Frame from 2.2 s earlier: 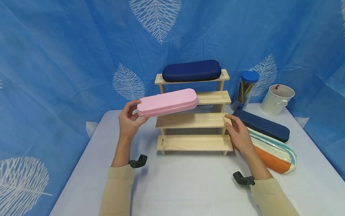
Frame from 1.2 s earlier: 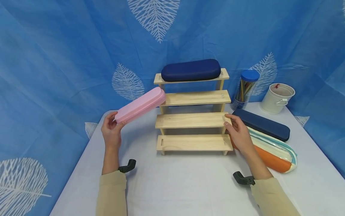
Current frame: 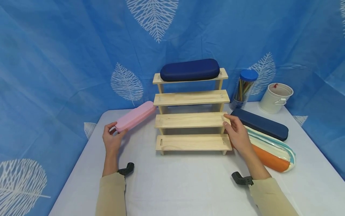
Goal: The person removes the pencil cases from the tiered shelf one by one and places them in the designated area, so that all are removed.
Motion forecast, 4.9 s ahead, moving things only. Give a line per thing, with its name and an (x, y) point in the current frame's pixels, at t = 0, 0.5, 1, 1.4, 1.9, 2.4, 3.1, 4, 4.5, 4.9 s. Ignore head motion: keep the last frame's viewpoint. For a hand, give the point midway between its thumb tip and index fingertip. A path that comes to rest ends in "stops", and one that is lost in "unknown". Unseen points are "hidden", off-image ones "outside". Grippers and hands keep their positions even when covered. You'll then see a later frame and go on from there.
pink pencil case: (136, 116) (139, 120) (140, 122) (139, 122) (139, 123) (139, 124) (154, 117) stops
left hand: (122, 126) (125, 128) (125, 132) (125, 132) (123, 132) (122, 132) (128, 117) (151, 84) (160, 77) (170, 75)

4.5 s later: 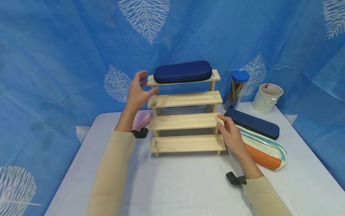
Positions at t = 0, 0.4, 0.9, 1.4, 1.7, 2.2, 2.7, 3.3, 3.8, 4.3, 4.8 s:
navy blue oval pencil case: (183, 72) (183, 72) (183, 72) (182, 72) (181, 73) (179, 75) (172, 82) (158, 93) (148, 103) (135, 115) (122, 120)
left hand: (153, 79) (163, 76) (166, 75) (165, 79) (164, 80) (161, 83) (152, 90) (138, 103) (128, 115) (115, 128) (102, 134)

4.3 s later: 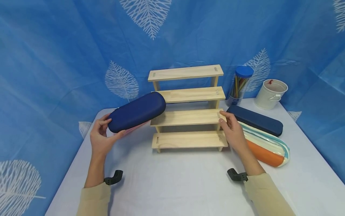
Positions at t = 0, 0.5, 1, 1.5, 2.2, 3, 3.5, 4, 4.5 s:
navy blue oval pencil case: (137, 112) (124, 118) (118, 122) (122, 129) (126, 134) (127, 137) (127, 137) (130, 136) (131, 136)
left hand: (117, 126) (104, 131) (99, 137) (104, 140) (107, 145) (108, 146) (111, 147) (114, 146) (115, 147)

